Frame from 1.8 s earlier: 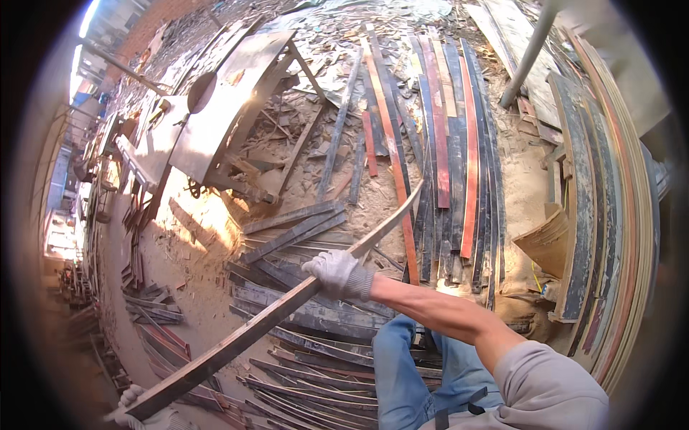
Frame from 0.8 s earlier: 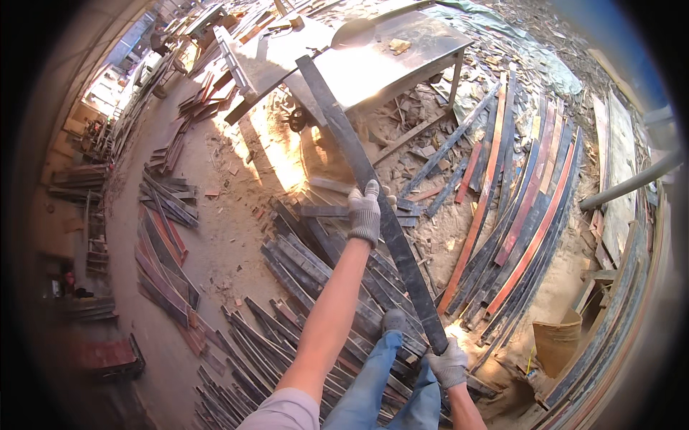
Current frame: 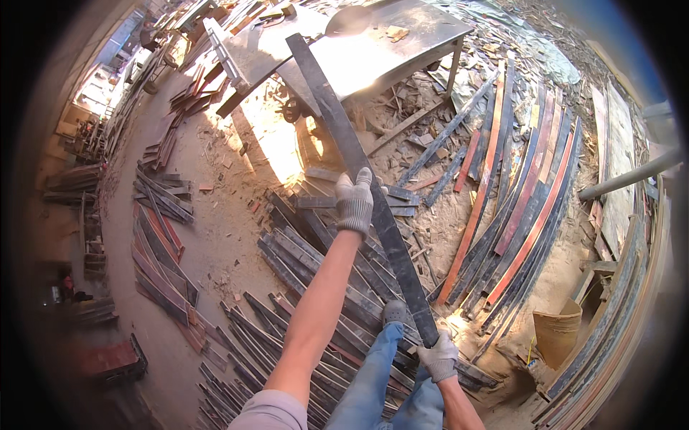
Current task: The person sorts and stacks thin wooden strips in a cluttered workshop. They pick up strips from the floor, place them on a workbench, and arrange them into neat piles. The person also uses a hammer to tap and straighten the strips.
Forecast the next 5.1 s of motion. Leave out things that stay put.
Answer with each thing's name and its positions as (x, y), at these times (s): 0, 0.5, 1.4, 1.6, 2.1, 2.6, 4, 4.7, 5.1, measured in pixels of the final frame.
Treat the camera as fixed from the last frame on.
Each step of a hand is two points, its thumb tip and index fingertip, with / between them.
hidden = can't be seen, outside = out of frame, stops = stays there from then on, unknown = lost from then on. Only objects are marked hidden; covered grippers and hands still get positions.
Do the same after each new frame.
long black wooden strip: (361, 172) (362, 168) (368, 193) (359, 207) (362, 196) (374, 211) (348, 194) (373, 229) (365, 218)
left hand: (362, 172)/(364, 178) (364, 175)/(367, 178) (363, 184)/(372, 186) (365, 208)/(374, 206) (370, 199)/(374, 209) (375, 198)/(379, 206) (355, 153)/(333, 157) (373, 203)/(341, 185) (370, 169)/(332, 153)
right hand: (418, 348)/(437, 337) (420, 347)/(438, 336) (417, 349)/(430, 346) (421, 364)/(427, 361) (411, 337)/(420, 331) (400, 276)/(409, 289) (412, 375)/(419, 383) (410, 379)/(417, 389) (415, 379)/(423, 387)

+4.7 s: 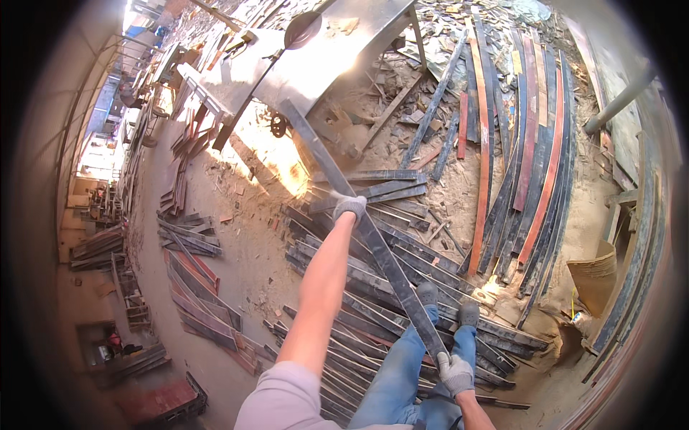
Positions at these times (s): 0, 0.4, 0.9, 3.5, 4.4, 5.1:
long black wooden strip: (364, 224) (350, 215) (352, 209) outside outside outside
left hand: (358, 200)/(325, 191) (344, 169)/(307, 165) (359, 216)/(363, 173) unknown
right hand: (436, 361)/(448, 371) (441, 360)/(453, 367) (439, 403)/(458, 387) outside outside outside

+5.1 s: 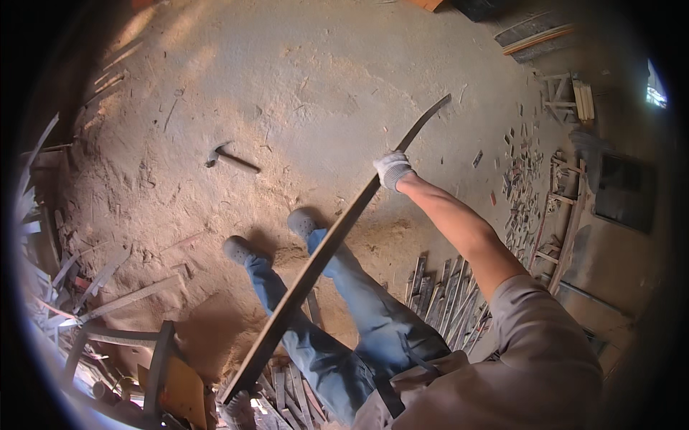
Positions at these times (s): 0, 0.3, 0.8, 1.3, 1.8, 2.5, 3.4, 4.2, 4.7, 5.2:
long black wooden strip: (342, 228) (293, 244) (254, 274) (225, 273) (198, 271) outside outside (401, 428) outside outside
claw hammer: (230, 159) (230, 159) (230, 159) (241, 185) (202, 252) hidden outside hidden hidden hidden
left hand: (243, 395)/(236, 377) (196, 346)/(213, 338) (218, 326)/(211, 318) (192, 313)/(208, 301) (155, 310)/(173, 287) unknown
right hand: (381, 170)/(379, 170) (267, 183)/(273, 176) (251, 196)/(250, 189) (238, 202)/(250, 191) (220, 300)/(230, 281) unknown

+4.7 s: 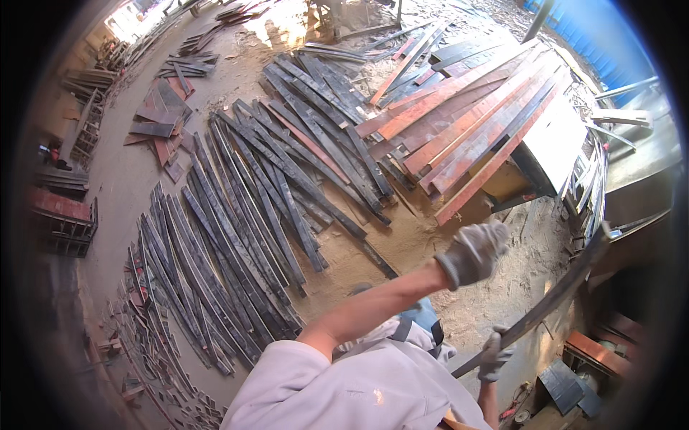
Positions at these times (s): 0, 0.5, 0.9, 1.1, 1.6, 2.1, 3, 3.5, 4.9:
long black wooden strip: (527, 320) (392, 184) (403, 148) (391, 102) (384, 28) (386, 40) (401, 64) (395, 57) (405, 57)
long orange-red wooden strip: (394, 73) (394, 73) (394, 73) (394, 73) (394, 73) (394, 73) (404, 65) (401, 62) (408, 66)
scuffed black wooden strip: hidden hidden hidden hidden hidden (434, 71) (434, 71) (434, 71) (443, 92)
left hand: (503, 246)/(498, 241) (361, 97)/(368, 86) (268, 114)/(275, 112) (265, 107)/(266, 106) (306, 60)/(300, 61) (368, 54)/(362, 58) (374, 94)/(375, 100) (377, 94)/(374, 100) (383, 89)/(383, 95)
right hand: (495, 335)/(494, 330) (391, 212)/(391, 214) (335, 123)/(341, 123) (323, 81)/(327, 81) (334, 23)/(336, 24) (387, 86)/(387, 92) (375, 91)/(379, 95) (375, 90)/(378, 92) (419, 122)/(432, 124)

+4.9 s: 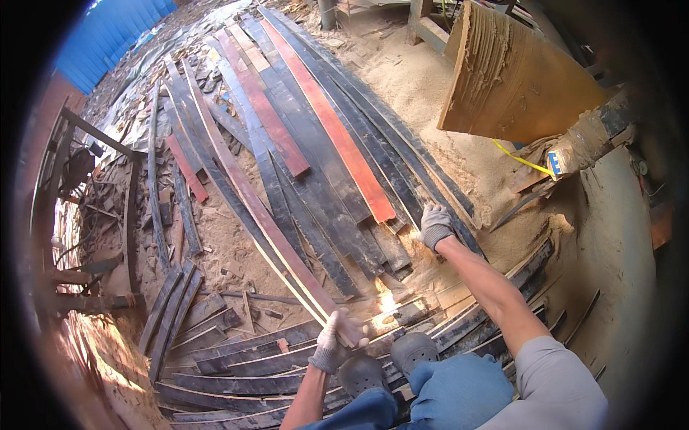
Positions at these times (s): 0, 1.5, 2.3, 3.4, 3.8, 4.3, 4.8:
long black wooden strip: (233, 204) (225, 206) (237, 220) (240, 205) (236, 204) (232, 232) (214, 228)
long orange-red wooden strip: (250, 199) (235, 200) (242, 221) (246, 209) (246, 205) (248, 234) (225, 231)
scuffed black wooden strip: (371, 145) (249, 203) (245, 223) (252, 209) (254, 206) (259, 242) (226, 236)
smooth black wooden strip: (393, 145) (399, 148) (325, 181) (263, 201) (268, 194) (274, 220) (274, 220)
black pale-edged wooden strip: hidden hidden hidden (334, 167) (334, 167) (334, 167) (311, 155)
left hand: (335, 315)/(346, 314) (334, 339)/(346, 323) (350, 340)/(356, 328) (359, 330)/(363, 328) (354, 335)/(358, 336) (326, 351)/(333, 336) (308, 363)/(325, 346)
right hand: (417, 235)/(430, 208) (477, 272)/(485, 259) (400, 321)/(395, 305) (334, 298)/(346, 272) (336, 300)/(344, 278) (370, 267)/(391, 246) (396, 251)/(377, 245)

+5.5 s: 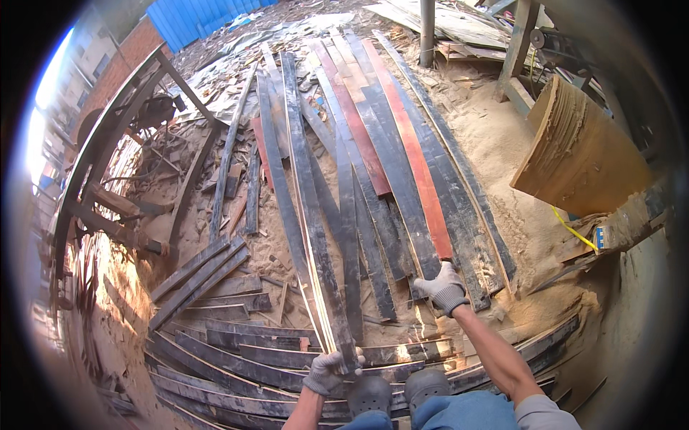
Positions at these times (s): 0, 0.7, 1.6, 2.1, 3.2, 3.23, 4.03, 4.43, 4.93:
long black wooden strip: (284, 204) (281, 205) (281, 203) (280, 198) (283, 200) (283, 200) (285, 202) (283, 203) (293, 235)
long orange-red wooden strip: (299, 206) (296, 207) (296, 205) (295, 203) (298, 204) (299, 204) (301, 205) (299, 207) (307, 235)
scuffed black wooden strip: (310, 206) (306, 207) (306, 205) (305, 203) (309, 203) (309, 203) (312, 205) (310, 207) (318, 235)
black pale-edged wooden strip: (405, 177) (425, 162) stops
wide blue-black wooden strip: (369, 188) (369, 188) (342, 184) (352, 173) (394, 142) (394, 142) (394, 142) (365, 161) (388, 201)
narrow black wooden strip: hidden (401, 224) (401, 224) (401, 224) (407, 195) (407, 195) (397, 204) (372, 229) (372, 229)
right hand: (422, 280)/(442, 262) (379, 279)/(406, 247) (354, 302)/(369, 279) (361, 317)/(381, 278) (436, 311)/(432, 300) (440, 310)/(435, 300) (422, 302)/(436, 289) (411, 234)/(439, 202) (414, 255)/(432, 234)

